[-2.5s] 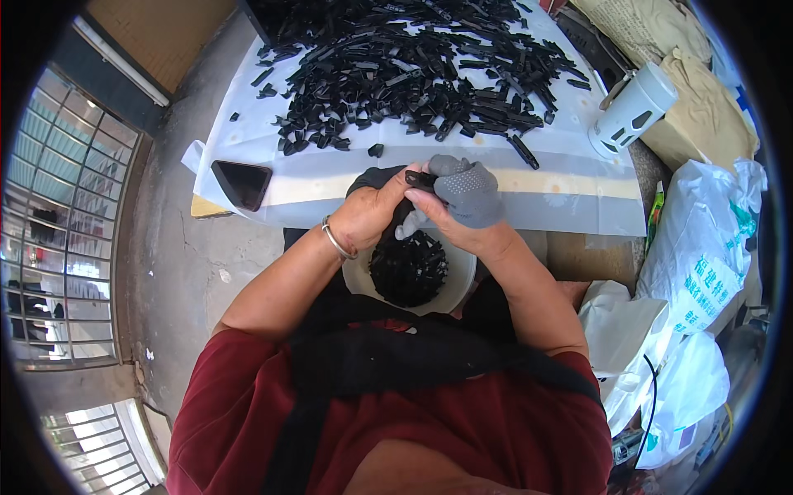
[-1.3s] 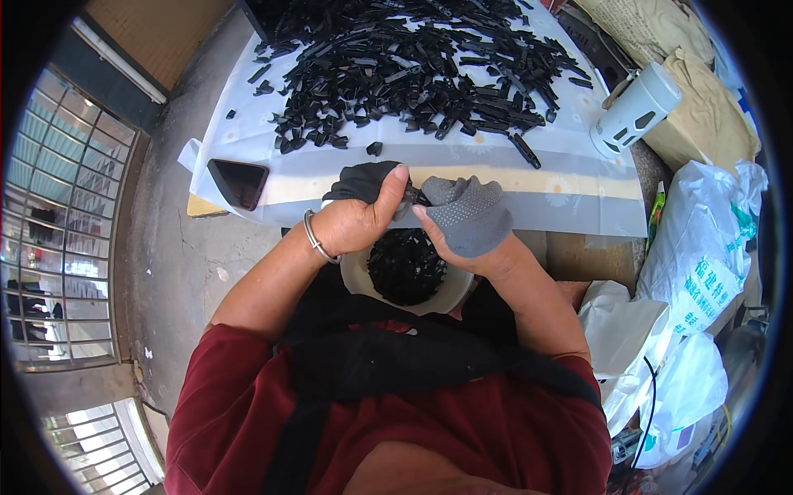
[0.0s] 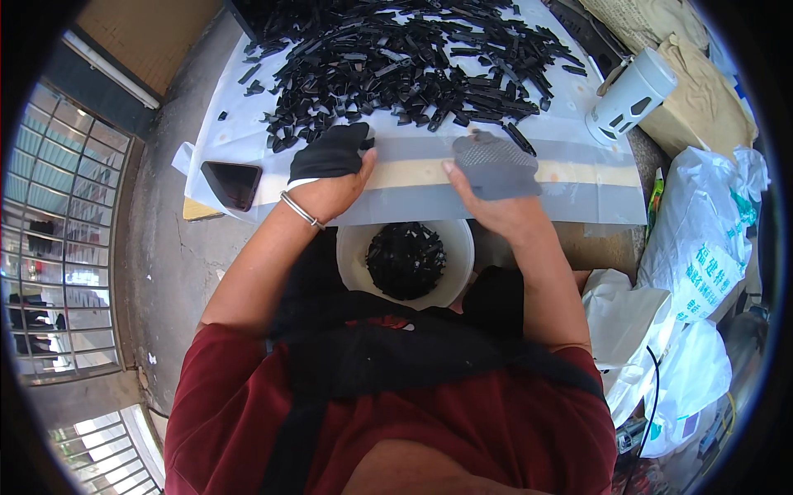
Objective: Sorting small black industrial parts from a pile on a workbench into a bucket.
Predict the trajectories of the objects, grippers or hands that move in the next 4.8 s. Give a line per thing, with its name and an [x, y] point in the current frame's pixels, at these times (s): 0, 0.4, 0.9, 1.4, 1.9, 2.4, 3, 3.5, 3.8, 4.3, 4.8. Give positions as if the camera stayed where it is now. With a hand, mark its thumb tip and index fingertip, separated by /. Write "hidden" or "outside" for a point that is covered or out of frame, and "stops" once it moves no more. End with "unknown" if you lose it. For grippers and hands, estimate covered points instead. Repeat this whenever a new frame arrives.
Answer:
long black plastic clip part: [519, 139] [488, 149] [453, 159] [423, 176] [427, 173] [418, 184] hidden hidden hidden hidden hidden
small black plastic cap: [368, 144] [383, 149] [400, 155] [410, 170] [403, 163] [409, 179] hidden hidden hidden hidden hidden
left hand: [379, 154]/[370, 147] [374, 142]/[379, 138] [391, 153]/[390, 152] [413, 163]/[419, 184] [388, 148]/[401, 178] [404, 166]/[403, 185] [397, 124]/[397, 102] [395, 140]/[394, 123] [375, 122]/[376, 109] [383, 119]/[378, 100] [390, 138]/[393, 147]
right hand: [454, 171]/[462, 158] [501, 151]/[497, 132] [466, 169]/[468, 158] [424, 190]/[425, 164] [437, 188]/[440, 167] [417, 200]/[428, 187] [495, 125]/[499, 114] [480, 145]/[482, 135] [488, 150]/[471, 133] [474, 154]/[464, 141] [449, 154]/[453, 139]

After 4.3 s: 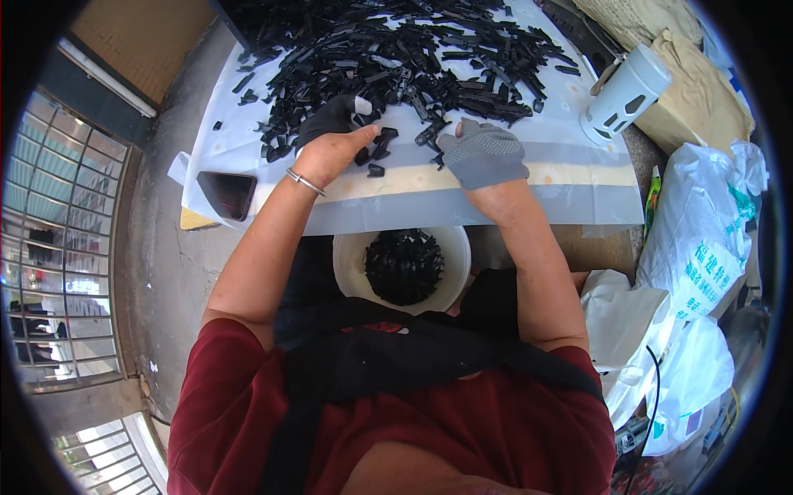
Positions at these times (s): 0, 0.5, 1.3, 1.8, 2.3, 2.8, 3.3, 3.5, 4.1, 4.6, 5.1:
long black plastic clip part: hidden [432, 142] [426, 168] [409, 175] [407, 182] [404, 187] [405, 184] [405, 187] [406, 185] [404, 190] [403, 192]
left hand: [372, 126]/[366, 107] [377, 145]/[382, 154] [392, 171]/[399, 174] [381, 162]/[391, 165] [404, 178]/[408, 162] [403, 185]/[403, 189] [391, 170]/[399, 179] [385, 168]/[390, 181] [382, 168]/[387, 186] [374, 156]/[388, 186] [382, 164]/[388, 185]
right hand: [464, 158]/[454, 144] [438, 159]/[442, 143] [428, 178]/[431, 158] [426, 190]/[425, 174] [407, 204]/[408, 170] [406, 204]/[414, 180] [408, 198]/[413, 178] [409, 200]/[417, 183] [414, 198]/[421, 184] [412, 206]/[421, 188] [416, 206]/[423, 194]

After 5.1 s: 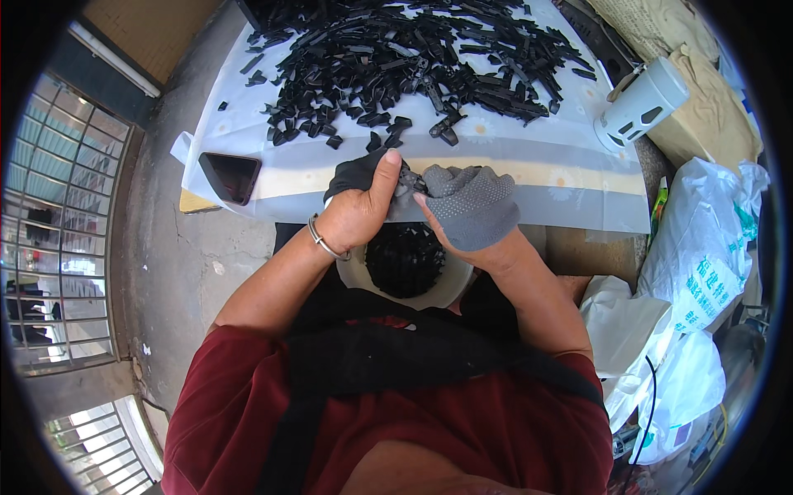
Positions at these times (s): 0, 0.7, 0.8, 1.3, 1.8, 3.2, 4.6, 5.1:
long black plastic clip part: hidden hidden hidden hidden hidden hidden [396, 265] [408, 226]
left hand: [397, 152]/[400, 175] [394, 163]/[384, 134] [404, 167]/[395, 136] [440, 181]/[440, 166] [395, 171]/[408, 158] [380, 192]/[391, 171] [386, 275]/[390, 268] [378, 219]/[390, 217]
right hand: [427, 198]/[435, 187] [488, 163]/[497, 153] [488, 166]/[496, 157] [471, 129]/[451, 114] [541, 89]/[549, 86] [529, 72]/[535, 70] [386, 289]/[395, 263] [397, 248]/[409, 222]

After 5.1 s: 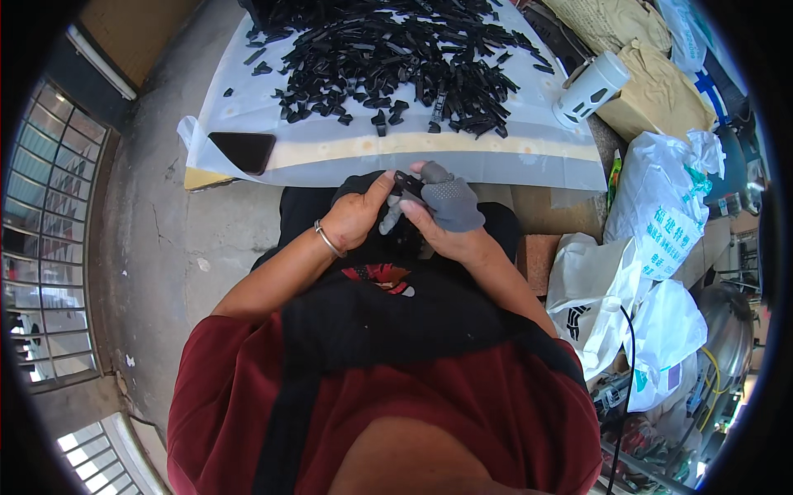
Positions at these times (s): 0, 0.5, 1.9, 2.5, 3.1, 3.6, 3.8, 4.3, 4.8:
long black plastic clip part: hidden hidden [433, 178] [434, 177] [436, 179] [417, 200] hidden hidden hidden
left hand: [382, 185]/[388, 187] [397, 182]/[401, 168] [422, 188]/[425, 172] [414, 154]/[413, 167] [422, 163]/[419, 162] [403, 187]/[407, 176] [416, 182]/[414, 192] [446, 144]/[445, 129] [436, 134]/[444, 128]
right hand: [409, 198]/[416, 178] [408, 210]/[416, 192] [432, 190]/[431, 177] [439, 189]/[445, 179] [437, 193]/[440, 186] [423, 205]/[424, 194] [420, 207]/[422, 193] [473, 129]/[478, 127] [492, 140]/[492, 132]

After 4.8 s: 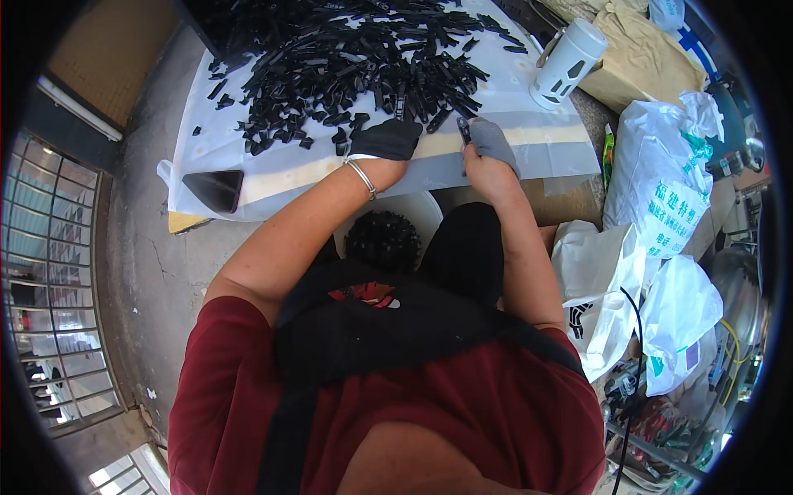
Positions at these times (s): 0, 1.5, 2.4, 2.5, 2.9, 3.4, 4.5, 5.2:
long black plastic clip part: hidden hidden hidden [437, 123] [408, 149] [400, 168] hidden hidden
left hand: [405, 140]/[413, 132] [394, 188]/[374, 192] [377, 135]/[390, 164] [370, 133]/[383, 164] [360, 148]/[363, 177] [370, 160]/[373, 176] [343, 148]/[337, 143] [361, 194]/[349, 173]
right hand: [465, 137]/[464, 128] [436, 162]/[447, 157] [427, 140]/[429, 127] [444, 121]/[444, 111] [417, 166]/[416, 149] [405, 178]/[406, 162] [404, 119]/[395, 106] [367, 196]/[368, 181]

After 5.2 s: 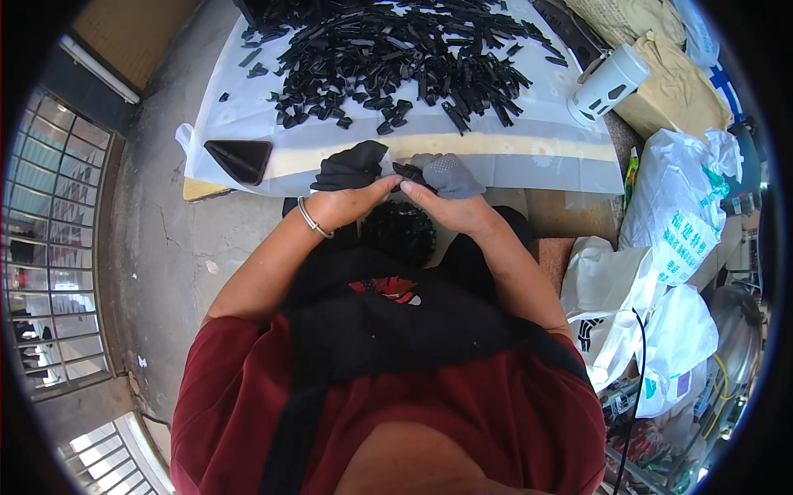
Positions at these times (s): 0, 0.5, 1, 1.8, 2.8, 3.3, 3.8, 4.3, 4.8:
long black plastic clip part: [455, 116] [455, 116] [455, 116] [442, 135] [413, 182] hidden hidden hidden hidden
small black plastic cap: hidden hidden hidden hidden [445, 134] [445, 134] [430, 147] [414, 162] [398, 177]
long black plastic clip part: hidden hidden hidden hidden hidden hidden [483, 109] [419, 194] [420, 186]
left hand: [395, 182]/[386, 158] [389, 162]/[397, 184] [397, 165]/[401, 177] [387, 144]/[374, 130] [393, 157]/[396, 176] [403, 184]/[397, 186] [439, 136]/[444, 134] [411, 197]/[426, 164] [392, 165]/[395, 182]
right hand: [404, 185]/[405, 170] [402, 188]/[408, 167] [407, 198]/[412, 178] [453, 145]/[448, 130] [420, 197]/[427, 182] [401, 208]/[408, 196] [485, 119]/[494, 117] [425, 203]/[422, 179] [423, 199]/[428, 180]

